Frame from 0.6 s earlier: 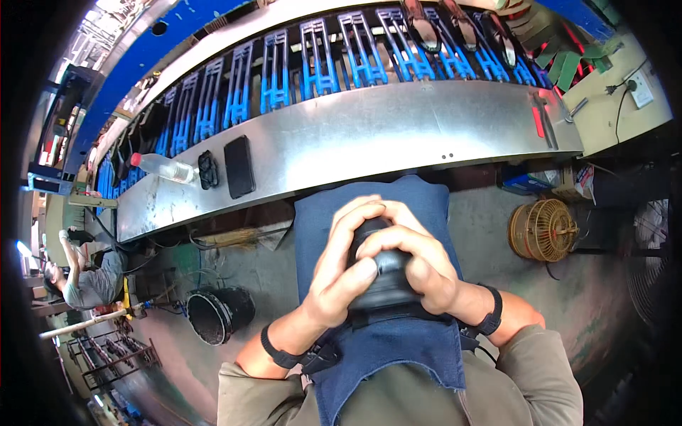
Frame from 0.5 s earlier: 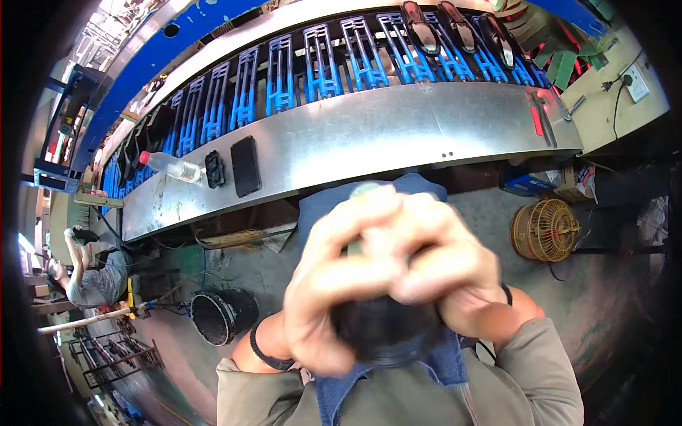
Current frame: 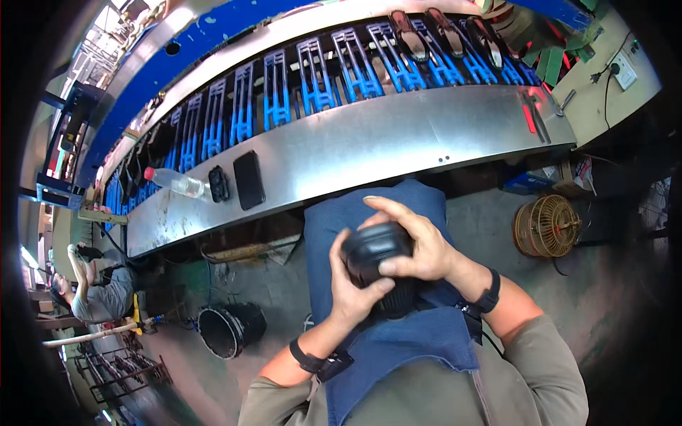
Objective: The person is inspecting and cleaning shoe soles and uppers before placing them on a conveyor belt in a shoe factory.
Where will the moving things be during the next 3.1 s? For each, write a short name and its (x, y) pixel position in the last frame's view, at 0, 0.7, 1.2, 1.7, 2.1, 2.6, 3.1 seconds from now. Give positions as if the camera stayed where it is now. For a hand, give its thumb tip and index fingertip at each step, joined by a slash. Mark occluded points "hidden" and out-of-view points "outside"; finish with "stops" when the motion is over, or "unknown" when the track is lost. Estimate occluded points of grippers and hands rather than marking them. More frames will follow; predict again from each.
black soled shoe on green last: (380, 266) (380, 236) (435, 219) (353, 119) (274, 93) (257, 100) (257, 100)
black shoe upper on last: (409, 36) (409, 36) (409, 36) (409, 36) (424, 66) (443, 113) (495, 217)
black rubber sole: hidden hidden hidden outside outside outside (354, 245)
left hand: (391, 279)/(338, 225) (375, 222)/(345, 199) (405, 274)/(392, 240) (356, 130)/(337, 119) (282, 102)/(270, 89) outside (395, 307)/(391, 304)
right hand: (382, 271)/(373, 193) (383, 217)/(391, 181) (499, 196)/(473, 189) (415, 96)/(414, 94) (409, 66)/(418, 45) (453, 159)/(470, 136) (507, 158)/(501, 138)

